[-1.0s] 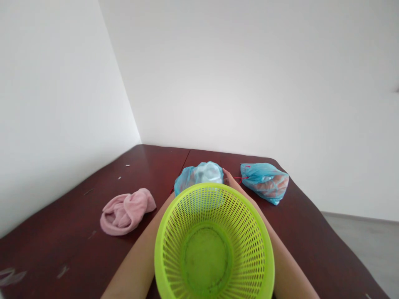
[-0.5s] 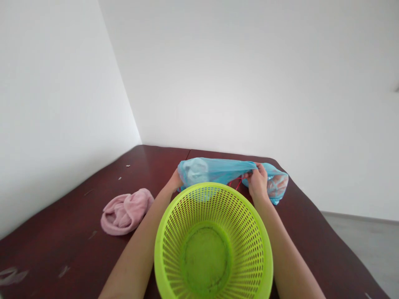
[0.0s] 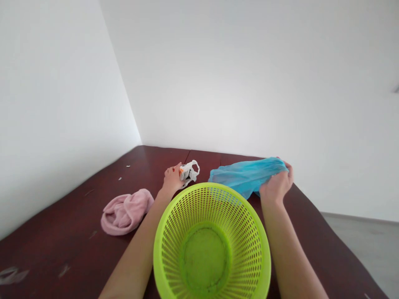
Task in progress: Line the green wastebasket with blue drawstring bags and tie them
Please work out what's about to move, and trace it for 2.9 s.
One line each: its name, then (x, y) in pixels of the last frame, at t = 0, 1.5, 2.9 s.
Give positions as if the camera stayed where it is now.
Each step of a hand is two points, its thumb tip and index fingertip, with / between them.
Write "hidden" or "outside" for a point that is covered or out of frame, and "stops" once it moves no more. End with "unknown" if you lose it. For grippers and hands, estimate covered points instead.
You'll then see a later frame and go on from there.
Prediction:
blue drawstring bag: (246, 176) (216, 173) (217, 171)
white and orange plastic bag: (188, 173) (177, 183) (177, 183)
right hand: (275, 167)/(280, 164) (231, 169)/(231, 172) (261, 155)/(262, 159)

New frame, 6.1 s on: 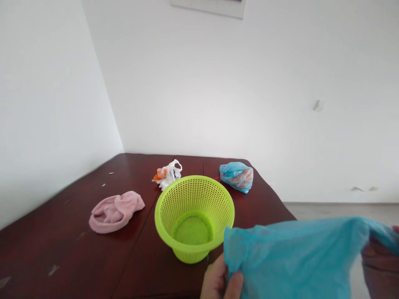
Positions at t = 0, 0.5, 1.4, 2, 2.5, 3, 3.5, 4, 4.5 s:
blue drawstring bag: hidden hidden (267, 231) (264, 214) stops
blue drawstring bag: (237, 176) (237, 176) (237, 176) (233, 173) (221, 168) (210, 167) (201, 168) stops

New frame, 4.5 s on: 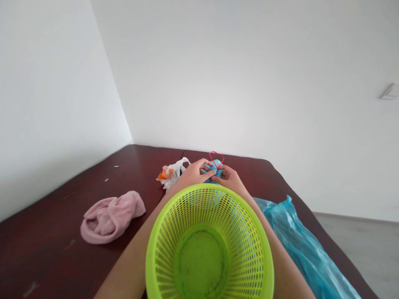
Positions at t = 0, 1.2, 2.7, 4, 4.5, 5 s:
left hand: (214, 173)/(212, 168) (216, 182)/(216, 168) (191, 153)/(181, 136) (172, 165)/(171, 157) (178, 145)/(184, 150) (173, 149)/(169, 150)
right hand: (211, 178)/(214, 171) (216, 175)/(220, 177) (266, 161)/(259, 168) (237, 173)/(238, 172) (257, 158)/(260, 159) (255, 162)/(263, 164)

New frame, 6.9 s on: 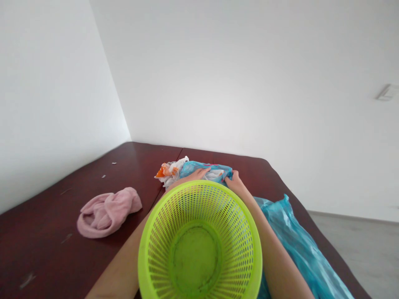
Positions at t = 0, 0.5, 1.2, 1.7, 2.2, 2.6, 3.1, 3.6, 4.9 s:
blue drawstring bag: (208, 172) (210, 172) (219, 162) (254, 173) (251, 182) (234, 176) (221, 183) (213, 168) (200, 168)
white and orange plastic bag: hidden hidden (203, 153) (181, 140) (201, 171) (189, 178) stops
right hand: (224, 177)/(229, 173) (229, 169)/(229, 165) (245, 161)/(247, 168) (307, 171)/(302, 175) (266, 152)/(265, 157) (222, 173)/(221, 168) (224, 186)/(213, 198) (239, 175)/(233, 178) (246, 174)/(233, 193)

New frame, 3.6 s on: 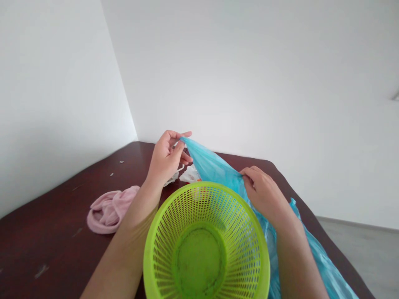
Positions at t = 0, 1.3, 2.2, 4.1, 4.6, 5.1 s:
blue drawstring bag: (218, 169) (206, 168) (241, 164) outside hidden outside
left hand: (188, 139)/(182, 141) (157, 127)/(156, 135) (160, 124)/(170, 136) outside unknown
right hand: (244, 177)/(238, 179) (252, 176)/(238, 195) (307, 141)/(298, 154) unknown

